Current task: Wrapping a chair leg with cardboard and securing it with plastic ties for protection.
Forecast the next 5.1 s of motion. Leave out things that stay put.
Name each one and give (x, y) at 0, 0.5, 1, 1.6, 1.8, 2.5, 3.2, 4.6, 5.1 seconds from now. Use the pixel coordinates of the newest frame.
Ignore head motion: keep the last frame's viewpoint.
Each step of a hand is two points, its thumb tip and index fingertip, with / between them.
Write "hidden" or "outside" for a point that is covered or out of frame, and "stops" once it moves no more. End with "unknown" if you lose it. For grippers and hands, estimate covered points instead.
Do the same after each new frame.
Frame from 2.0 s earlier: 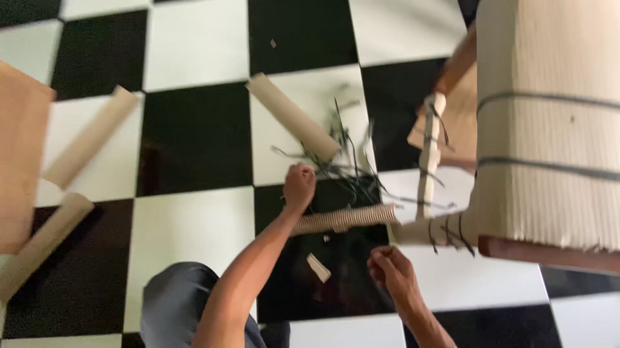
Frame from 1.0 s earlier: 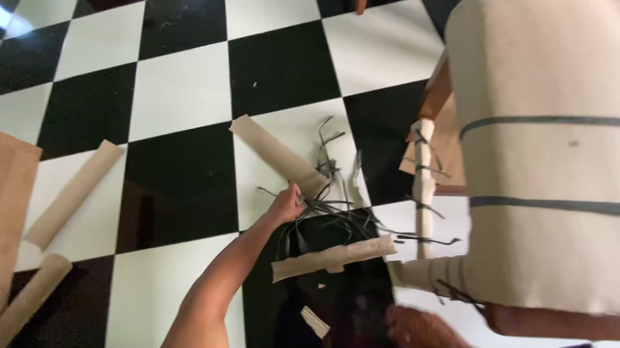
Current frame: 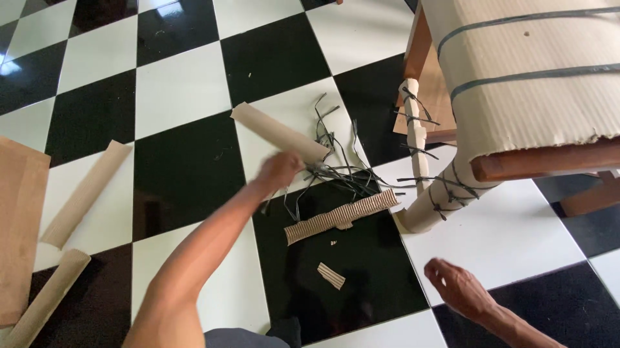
black plastic tie strip: (303, 167) (394, 241) (423, 232) (433, 248) (432, 237) (432, 240) (432, 240) (416, 236) (417, 235)
left hand: (300, 162)/(295, 170) (386, 246)/(384, 244) (344, 204)/(341, 205) (430, 231)/(426, 208) (434, 224)/(428, 205) (418, 202)/(432, 183) (416, 194)/(448, 161) (388, 227)/(384, 227) (398, 225)/(391, 230)
right hand: (428, 273)/(428, 274) (388, 251)/(381, 256) (459, 241)/(453, 251) (447, 221)/(440, 216) (445, 221)/(436, 220) (433, 229)/(433, 216) (449, 201)/(442, 206) (453, 247)/(444, 238) (442, 246)/(438, 246)

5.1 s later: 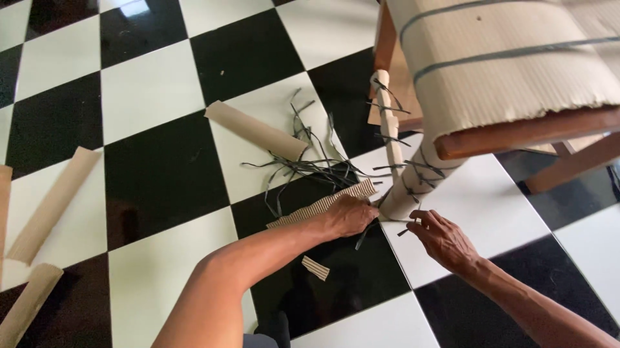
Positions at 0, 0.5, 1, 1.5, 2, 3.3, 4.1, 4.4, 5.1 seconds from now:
black plastic tie strip: (391, 220) (396, 212) (401, 212) (396, 214) (398, 214) (389, 210) (377, 210) (379, 217) (384, 206)
left hand: (374, 213)/(368, 218) (394, 231)/(384, 236) (400, 223)/(391, 222) (392, 211)/(395, 209) (397, 210)/(390, 214) (376, 190)/(379, 196) (367, 188)/(372, 193) (367, 188)/(369, 195) (375, 192)/(375, 198)
right hand: (414, 227)/(410, 228) (401, 215)/(408, 218) (401, 220)/(400, 219) (396, 218)/(398, 221) (402, 218)/(406, 218) (407, 226)/(401, 225) (382, 220)/(385, 226) (396, 220)/(397, 222) (394, 225)/(391, 210)

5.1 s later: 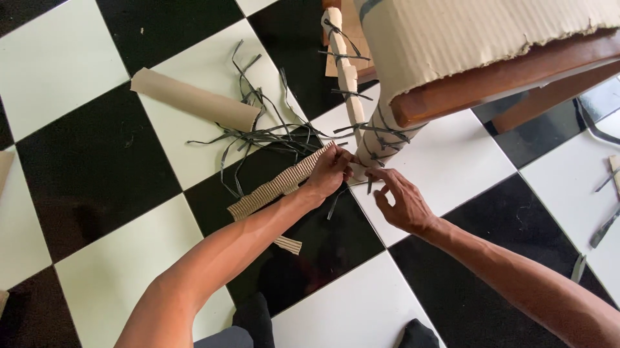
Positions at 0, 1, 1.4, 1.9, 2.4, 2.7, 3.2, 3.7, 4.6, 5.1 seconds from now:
left hand: (349, 152)/(350, 158) (346, 158)/(350, 163) (356, 172)/(359, 171) (359, 172)/(359, 177) (356, 166)/(358, 165) (358, 170)/(357, 167) (358, 171)/(360, 174) (365, 171)/(360, 169) (357, 167)/(361, 170) (358, 171)/(358, 171)
right hand: (373, 187)/(367, 172) (377, 178)/(375, 176) (366, 170)/(369, 168) (363, 170)/(364, 170) (365, 172)/(366, 172) (365, 174)/(369, 172) (361, 174)/(363, 175) (361, 199)/(357, 185) (361, 170)/(364, 167) (363, 167)/(365, 168)

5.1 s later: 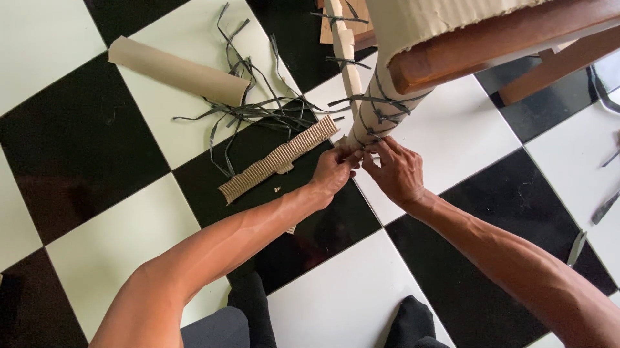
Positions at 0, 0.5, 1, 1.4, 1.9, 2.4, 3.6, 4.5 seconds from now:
left hand: (361, 154)/(361, 154) (355, 146)/(360, 147) (356, 148)/(357, 149) (349, 144)/(352, 144) (343, 140)/(348, 135) (351, 145)/(354, 140) (357, 145)/(355, 148) (370, 151)/(369, 149)

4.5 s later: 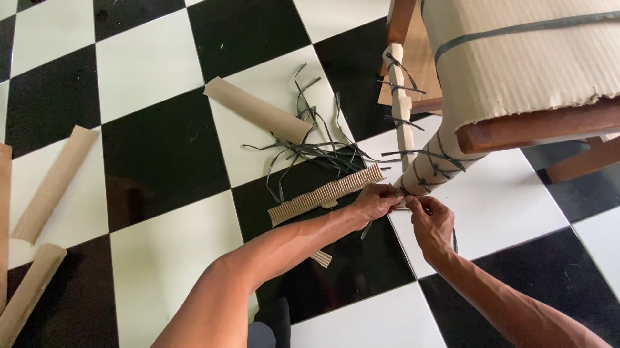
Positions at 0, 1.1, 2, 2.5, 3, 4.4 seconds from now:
black plastic tie strip: (404, 195) (392, 210) (494, 184) (424, 200) (405, 199) (390, 199)
left hand: (402, 198)/(400, 197) (364, 236)/(364, 230) (381, 220)/(385, 197) (411, 203)/(396, 183) (380, 188)/(381, 167) (355, 198)/(353, 202)
right hand: (409, 198)/(409, 204) (413, 230)/(414, 208) (490, 211)/(495, 212) (424, 193)/(416, 192) (421, 190)/(416, 192) (415, 229)/(401, 219)

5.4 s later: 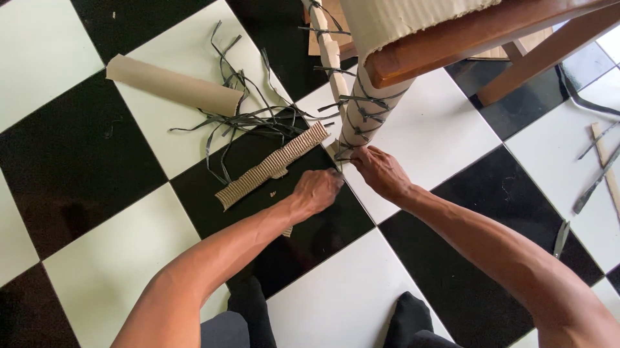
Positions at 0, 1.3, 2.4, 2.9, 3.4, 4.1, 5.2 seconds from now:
black plastic tie strip: (343, 160) (348, 157) (346, 157) (344, 150) (346, 147) (350, 147) (348, 154)
left hand: (342, 181)/(336, 189) (343, 172)/(346, 158) (350, 159)/(343, 168) (326, 139)/(327, 141) (324, 133)/(325, 138) (340, 144)/(340, 149) (349, 153)/(348, 155)
right hand: (353, 162)/(357, 161) (351, 167)/(355, 167) (355, 170)/(357, 170) (365, 163)/(369, 167) (366, 163)/(366, 167) (357, 156)/(357, 160) (347, 160)/(344, 165)

